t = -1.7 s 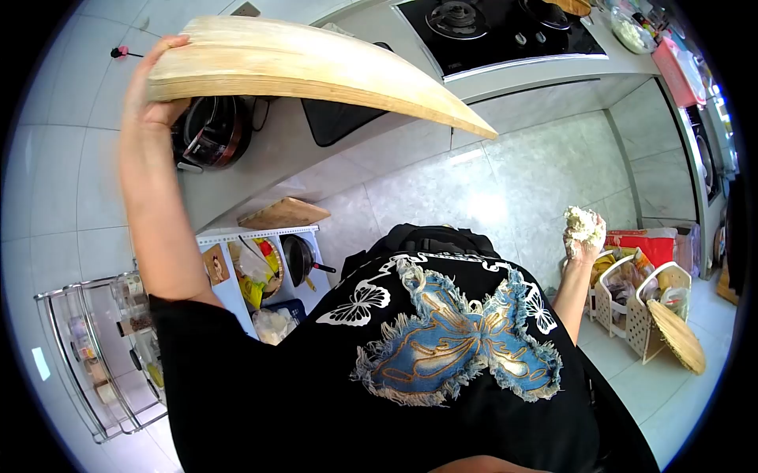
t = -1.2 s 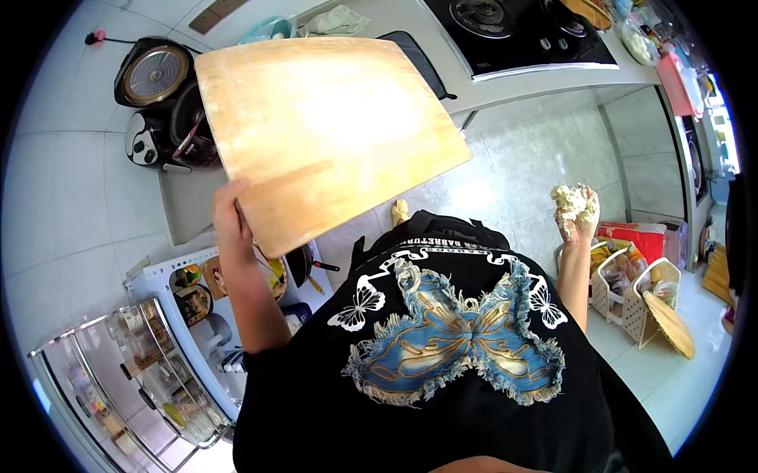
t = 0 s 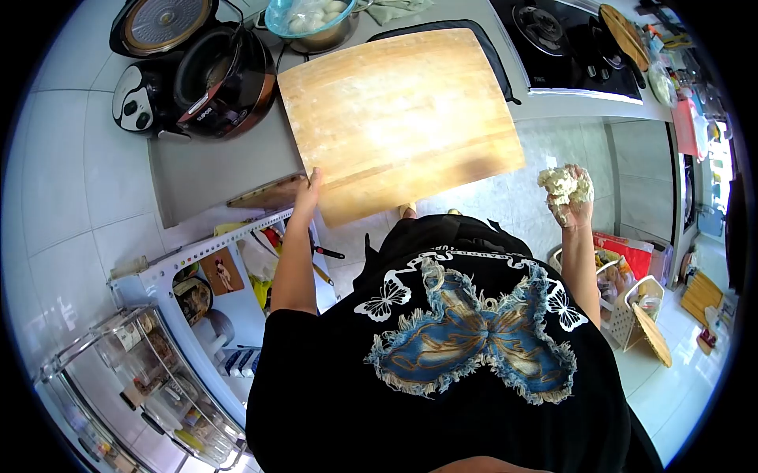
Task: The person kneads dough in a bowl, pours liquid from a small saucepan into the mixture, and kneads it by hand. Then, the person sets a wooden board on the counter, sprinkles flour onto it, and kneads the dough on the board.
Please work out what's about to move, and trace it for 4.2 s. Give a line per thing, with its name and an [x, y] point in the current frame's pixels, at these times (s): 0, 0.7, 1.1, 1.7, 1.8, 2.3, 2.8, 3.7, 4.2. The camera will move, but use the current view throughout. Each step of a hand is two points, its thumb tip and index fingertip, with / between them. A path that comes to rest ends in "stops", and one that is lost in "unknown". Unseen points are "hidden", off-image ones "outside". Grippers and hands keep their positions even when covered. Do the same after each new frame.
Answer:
large wooden cutting board: [400, 121] [392, 114] [396, 118] [412, 115] [418, 114] [411, 111] [403, 118] [399, 111] [405, 117]
sticky handful of dough: [564, 186] [560, 183] [584, 164] [586, 155] [589, 153] [596, 152] [588, 149] [581, 146] [583, 124]
left hand: [314, 167]/[324, 172] [294, 212]/[294, 215] [389, 194]/[394, 186] [387, 189]/[378, 168] [394, 189]/[383, 169] [406, 178]/[399, 160] [409, 180]/[404, 161] [404, 171]/[402, 159] [412, 175]/[419, 172]
right hand: [576, 166]/[573, 173] [574, 165]/[569, 169] [594, 149]/[588, 149] [593, 139]/[590, 143] [596, 138]/[593, 142] [601, 136]/[597, 137] [592, 130]/[587, 133] [586, 130]/[580, 130] [588, 109]/[580, 106]

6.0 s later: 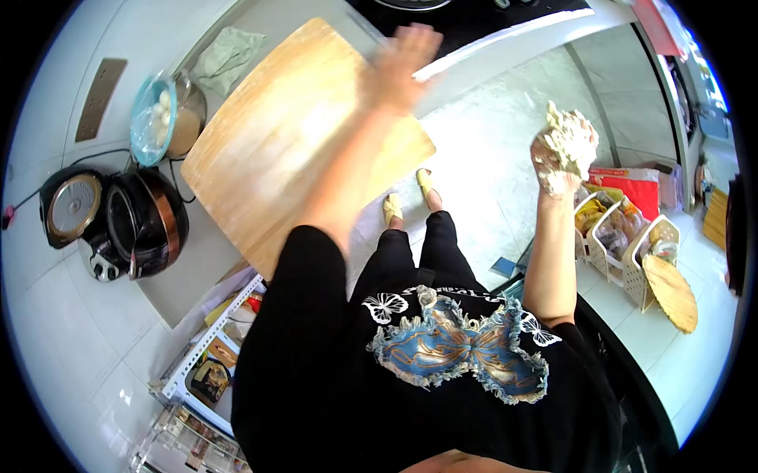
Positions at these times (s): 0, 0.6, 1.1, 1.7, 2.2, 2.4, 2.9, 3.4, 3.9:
sticky handful of dough: [568, 142] [598, 172] [610, 182] [561, 181] [562, 186] [561, 185] [560, 184] [579, 184] [693, 153]
small dough scrap: hidden hidden [430, 140] [430, 140] [423, 129] [424, 127] [426, 123] [487, 137] [615, 85]
left hand: [427, 71]/[419, 37] [510, 128]/[512, 97] [459, 168]/[457, 155] [415, 156]/[408, 150] [418, 135]/[411, 130] [418, 134]/[413, 129] [419, 130]/[414, 128] [479, 142]/[475, 140] [606, 90]/[603, 86]
right hand: [544, 133]/[550, 116] [622, 171]/[622, 160] [627, 181]/[628, 170] [546, 165]/[548, 159] [553, 177]/[558, 171] [556, 178]/[557, 169] [551, 177]/[554, 168] [566, 168]/[567, 165] [700, 162]/[699, 157]

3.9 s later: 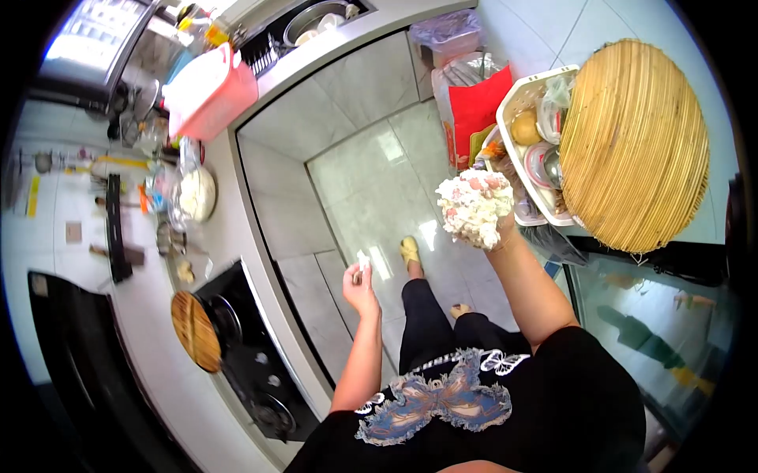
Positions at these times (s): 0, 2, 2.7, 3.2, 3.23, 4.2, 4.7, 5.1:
sticky handful of dough: [475, 207] [488, 42] [460, 9] [337, 1] [328, 2] hidden hidden hidden
glass mixing bowl: [194, 195] [194, 195] [194, 195] [194, 195] [194, 195] [226, 126] stops
large shaggy dough mass: [197, 195] [197, 195] [197, 195] [197, 195] [197, 195] [233, 128] [230, 123] [230, 117]
left hand: [368, 265]/[363, 263] [457, 45]/[460, 43] outside [238, 118]/[213, 125] [233, 125]/[211, 133] [198, 142]/[191, 151] [202, 145]/[197, 155] [200, 147]/[198, 156]
right hand: [491, 175]/[483, 189] [484, 33]/[478, 37] [435, 5]/outside outside outside [211, 96]/[210, 99] [203, 103]/[206, 105] [238, 106]/[240, 107]

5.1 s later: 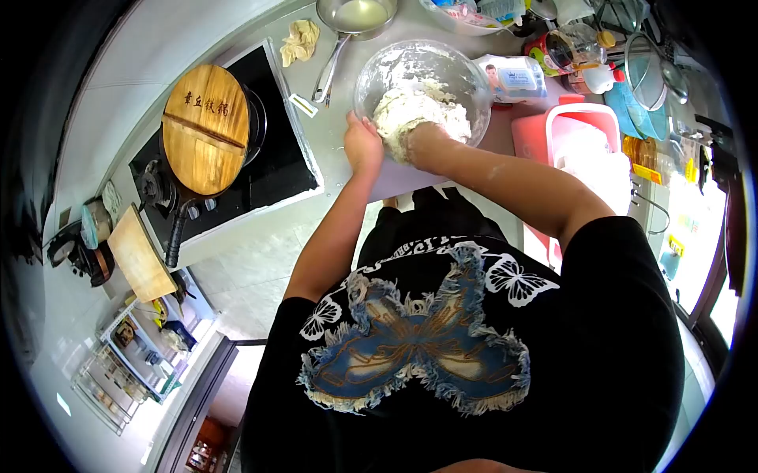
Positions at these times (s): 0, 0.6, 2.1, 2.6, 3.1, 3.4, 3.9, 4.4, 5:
sticky handful of dough: hidden hidden hidden hidden hidden hidden [558, 170] [641, 297] [641, 309]
white plastic flour bag: [592, 169] [592, 169] [592, 169] [592, 169] [592, 169] [592, 169] [592, 169] [592, 169] [590, 198]
left hand: [364, 119]/[356, 113] [365, 121]/[356, 117] [364, 119]/[356, 114] [365, 120]/[357, 115] [351, 130]/[349, 124] [362, 157]/[365, 148] [409, 173]/[412, 165] [608, 274]/[607, 262] [603, 229]/[610, 216]
right hand: [416, 152]/[419, 150] [423, 145]/[424, 143] [406, 108]/[407, 101] [420, 111]/[418, 103] [442, 105]/[437, 84] [463, 76]/[455, 83] [592, 145]/[584, 165] [656, 299]/[661, 294] [650, 314]/[659, 309]

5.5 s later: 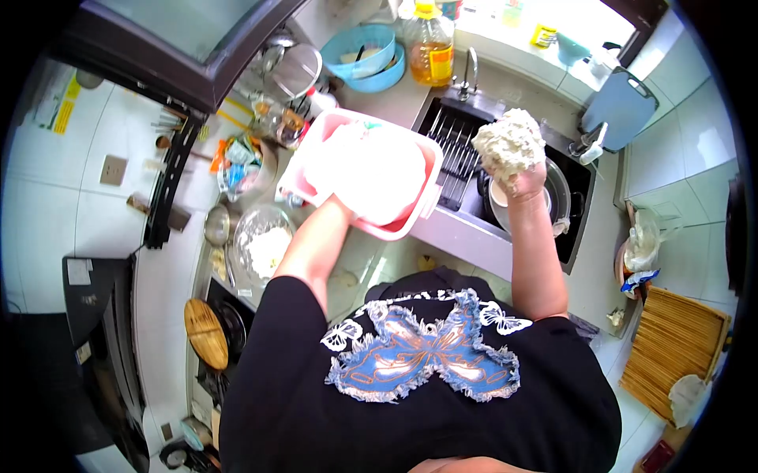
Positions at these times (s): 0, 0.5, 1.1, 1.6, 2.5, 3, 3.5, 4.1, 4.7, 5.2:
sticky handful of dough: [509, 144] [511, 147] [493, 138] [456, 134] [212, 320] [196, 434] [209, 463] [229, 465] [232, 465] [234, 461]
white plastic flour bag: [370, 169] [364, 164] [333, 182] [318, 188] [275, 246] [275, 246] hidden hidden hidden hidden
small blue flour bowl: hidden hidden hidden hidden [214, 393] outside outside outside outside outside
left hand: [385, 166]/[384, 152] [406, 153]/[409, 137] [341, 190]/[342, 176] [297, 224]/[295, 212] [234, 397]/[232, 395] outside outside outside outside [222, 469]/[222, 470]
right hand: [530, 126]/[515, 115] [531, 125]/[520, 120] [513, 118]/[495, 108] [474, 110]/[449, 104] [199, 314]/[206, 316] [193, 434]/[195, 434] [204, 461]/[204, 463] [221, 461]/[222, 464] [225, 461]/[227, 465] [226, 457]/[227, 459]

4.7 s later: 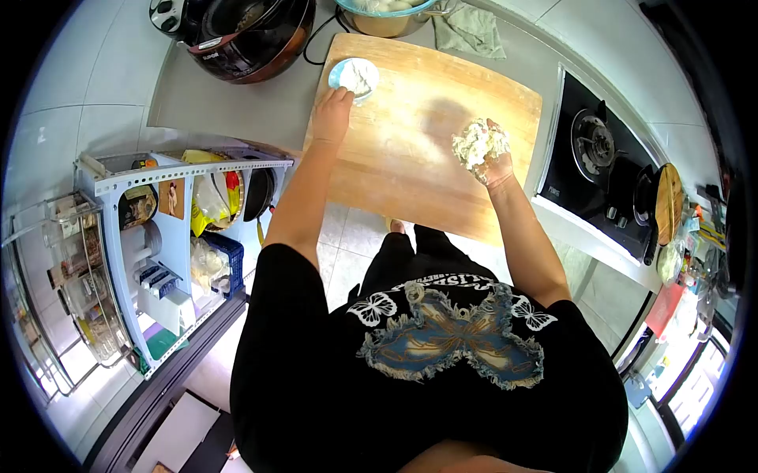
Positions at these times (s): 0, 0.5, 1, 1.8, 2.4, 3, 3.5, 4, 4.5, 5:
sticky handful of dough: [478, 143] [474, 144] [557, 177] [514, 167] [506, 155] [487, 115] [487, 132] [472, 122] [624, 304] [670, 323]
small blue flour bowl: [354, 79] [325, 91] stops
left hand: [347, 107]/[349, 101] [364, 70]/[344, 67] [467, 114]/[465, 98] [396, 185]/[410, 158] [412, 187]/[424, 160] [402, 142]/[411, 115] [405, 143]/[416, 120] [484, 104]/[515, 113] [640, 279]/[640, 296] [684, 305]/[681, 320]
right hand: [489, 125]/[486, 131] [486, 126]/[476, 123] [559, 160]/[554, 156] [527, 152]/[516, 145] [518, 139]/[509, 133] [498, 97]/[488, 95] [505, 119]/[489, 110] [503, 127]/[502, 116] [638, 308]/[645, 303] [673, 323]/[678, 320]

